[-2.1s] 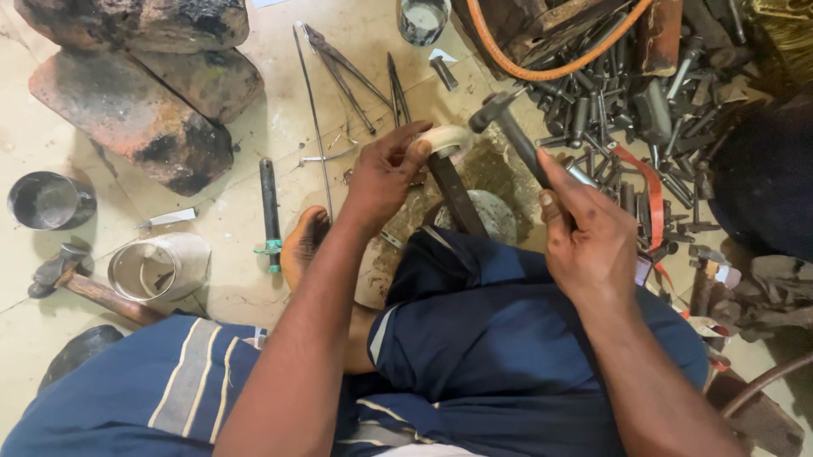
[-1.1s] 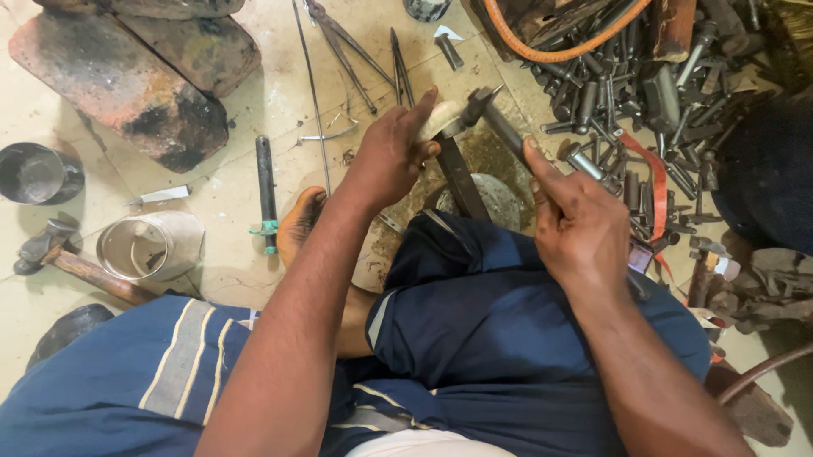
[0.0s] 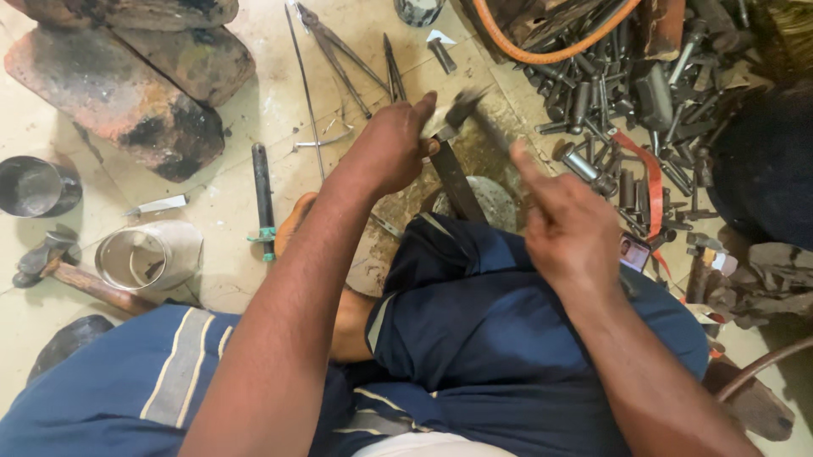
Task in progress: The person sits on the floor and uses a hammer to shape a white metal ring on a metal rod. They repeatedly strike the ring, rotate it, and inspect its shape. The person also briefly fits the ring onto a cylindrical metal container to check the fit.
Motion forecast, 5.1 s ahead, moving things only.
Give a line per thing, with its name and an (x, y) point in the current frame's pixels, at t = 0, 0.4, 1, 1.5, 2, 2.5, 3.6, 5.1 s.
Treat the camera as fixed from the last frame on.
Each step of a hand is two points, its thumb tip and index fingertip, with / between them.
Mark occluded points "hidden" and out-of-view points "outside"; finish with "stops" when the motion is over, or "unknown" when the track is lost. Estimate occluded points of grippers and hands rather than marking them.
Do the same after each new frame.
dark-handled cross-peen hammer: (498, 140) (508, 134) (520, 126) (510, 131) (499, 143) stops
left hand: (434, 145)/(430, 90) (441, 143)/(435, 86) (419, 159)/(418, 112) (420, 151)/(426, 103) (416, 155)/(426, 107) (425, 149)/(434, 104) (432, 142)/(442, 101) (426, 156)/(438, 97)
right hand: (538, 194)/(515, 146) (540, 193)/(525, 142) (541, 181)/(539, 140) (542, 191)/(529, 145) (529, 190)/(519, 150) stops

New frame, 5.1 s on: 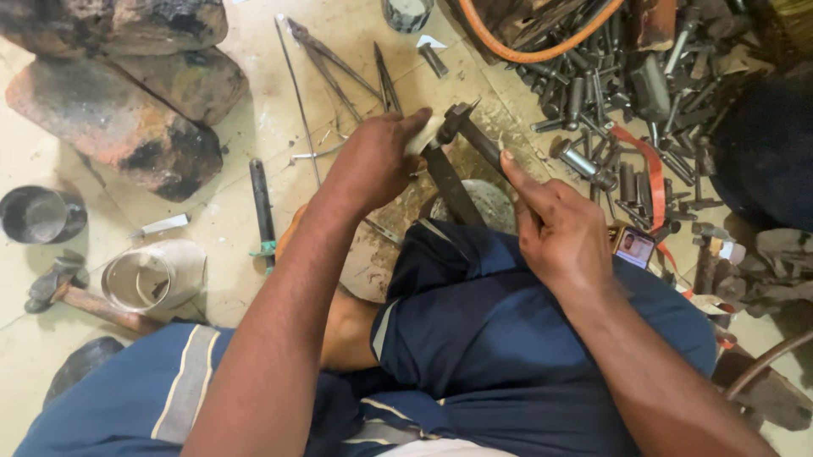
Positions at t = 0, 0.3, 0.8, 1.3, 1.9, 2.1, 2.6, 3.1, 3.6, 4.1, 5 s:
dark-handled cross-peen hammer: (486, 150) (499, 140) (501, 140) (496, 141) (483, 150) (482, 149) (490, 147) (487, 149) (496, 142) (502, 136) (493, 143)
left hand: (418, 165)/(427, 107) (425, 159)/(429, 108) (423, 154)/(426, 126) (418, 173)/(417, 116) (418, 163)/(424, 105) (421, 161)/(428, 101) (425, 156)/(426, 124) (415, 173)/(414, 107) (411, 165)/(426, 105) (419, 158)/(433, 99) (409, 133)/(435, 109)
right hand: (521, 198)/(507, 156) (535, 199)/(519, 150) (536, 194)/(522, 145) (531, 197)/(516, 151) (521, 200)/(503, 159) (524, 205)/(503, 159) (526, 200)/(510, 156) (521, 204)/(506, 158) (531, 198)/(514, 153) (533, 191)/(521, 145) (530, 202)/(511, 150)

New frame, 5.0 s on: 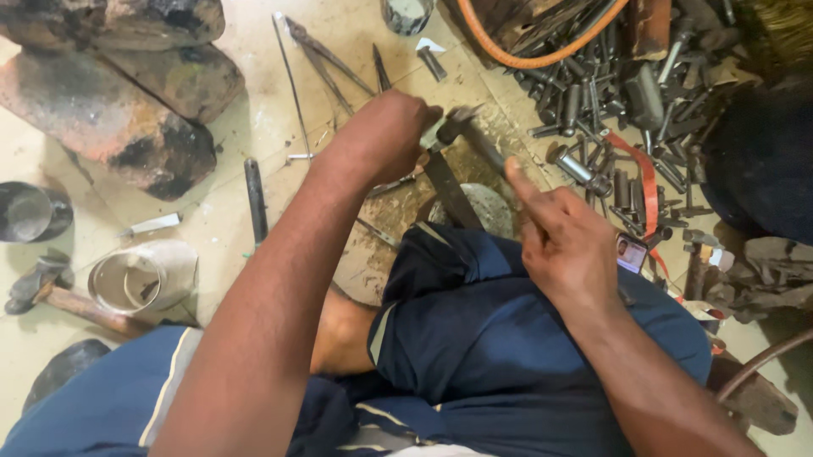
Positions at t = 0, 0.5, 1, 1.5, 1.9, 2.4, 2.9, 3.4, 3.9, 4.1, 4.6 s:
white metal ring: (433, 132) (432, 132) (435, 133) (402, 119) (346, 150) (415, 259) (392, 281) (356, 281) (392, 304) (373, 322) (368, 298)
dark-handled cross-peen hammer: (492, 154) (479, 160) (494, 154) (613, 101) (555, 116) (470, 205) (556, 175) (474, 208) (477, 249) (468, 270) (453, 262)
left hand: (409, 141)/(435, 117) (417, 153)/(426, 129) (418, 151)/(435, 119) (390, 142)/(389, 92) (313, 178)/(310, 133) (379, 295)/(369, 214) (323, 250)/(398, 221) (276, 269)/(339, 221) (305, 303)/(360, 246) (275, 294)/(362, 252) (265, 286)/(362, 227)
right hand: (526, 212)/(510, 162) (517, 212)/(497, 170) (529, 208)/(513, 162) (599, 159)/(625, 118) (559, 151)/(579, 109) (468, 267)/(459, 212) (536, 217)/(515, 183) (441, 273)/(461, 236) (413, 348)/(451, 281) (407, 369)/(442, 303) (395, 344)/(438, 285)

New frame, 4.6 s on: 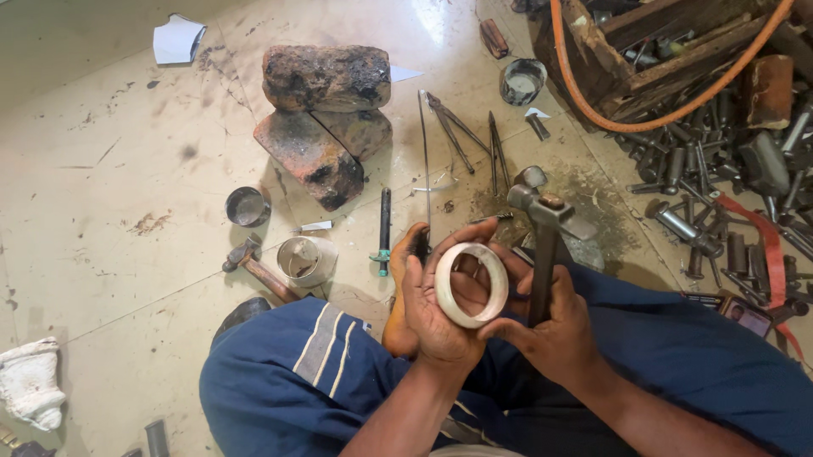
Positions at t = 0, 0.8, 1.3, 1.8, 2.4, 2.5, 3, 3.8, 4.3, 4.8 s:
white metal ring: (471, 284) (469, 285) (463, 282) (458, 288) (454, 281) (462, 283) (469, 288) (479, 296) (470, 285) (455, 296)
dark-handled cross-peen hammer: (542, 270) (537, 287) (538, 259) (521, 261) (533, 261) (535, 262) (524, 272) (540, 252) (539, 251) (546, 251)
left hand: (406, 257)/(474, 228) (418, 253)/(472, 244) (402, 256)/(469, 237) (415, 258)/(472, 250) (398, 251)/(457, 233) (411, 249)/(462, 231) (416, 257)/(468, 236) (451, 270)/(475, 261) (449, 279)/(457, 246) (410, 283)/(453, 246)
right hand: (487, 330)/(528, 289) (480, 326)/(532, 302) (491, 310)/(521, 289) (495, 299)/(509, 282) (499, 299)/(517, 279) (493, 316)/(516, 283) (495, 314)/(505, 297) (505, 301)/(517, 280) (510, 298)/(521, 284) (516, 307)/(527, 275)

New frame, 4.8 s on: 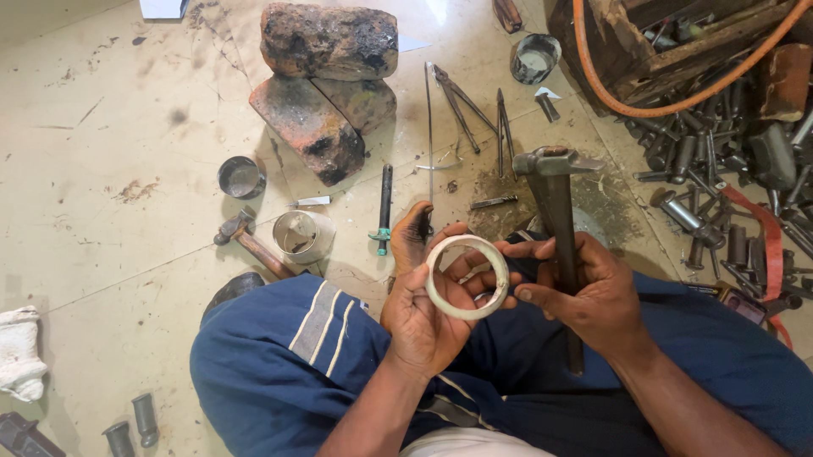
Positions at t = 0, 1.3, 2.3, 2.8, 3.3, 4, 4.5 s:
white metal ring: (466, 277) (538, 244) (549, 154) (542, 151) stops
dark-handled cross-peen hammer: (563, 234) (580, 182) (646, 160) (602, 170) (598, 168) (604, 164) (607, 161)
left hand: (420, 262)/(465, 225) (517, 251)/(536, 213) (535, 173)/(548, 133) (538, 173)/(542, 135) (538, 175)/(543, 137) (539, 175)/(540, 138) (535, 178)/(537, 142)
right hand: (527, 290)/(541, 258) (553, 237)/(577, 211) (642, 205)/(658, 157) (638, 214)/(622, 175) (636, 213)/(614, 177) (631, 211)/(619, 175) (629, 206)/(623, 169)

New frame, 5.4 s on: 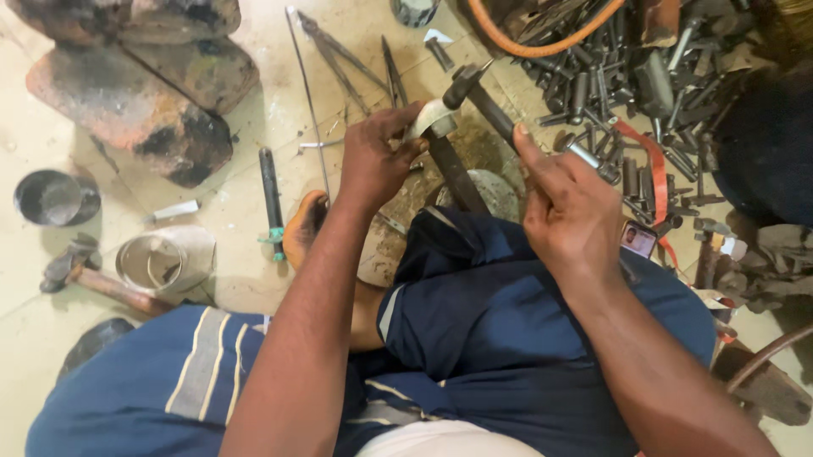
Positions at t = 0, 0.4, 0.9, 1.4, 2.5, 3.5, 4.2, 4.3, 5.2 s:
left hand: (426, 146)/(420, 103) (425, 148)/(418, 105) (425, 149)/(417, 106) (426, 146)/(427, 100) (422, 150)/(409, 107) (422, 151)/(409, 112) (423, 149)/(411, 107) (426, 148)/(417, 107) (409, 156)/(412, 108)
right hand: (536, 177)/(517, 128) (530, 171)/(514, 127) (534, 177)/(515, 126) (526, 177)/(502, 138) (525, 176)/(505, 136) (529, 165)/(524, 126) (524, 177)/(502, 138) (527, 173)/(512, 132) (530, 169)/(526, 133)

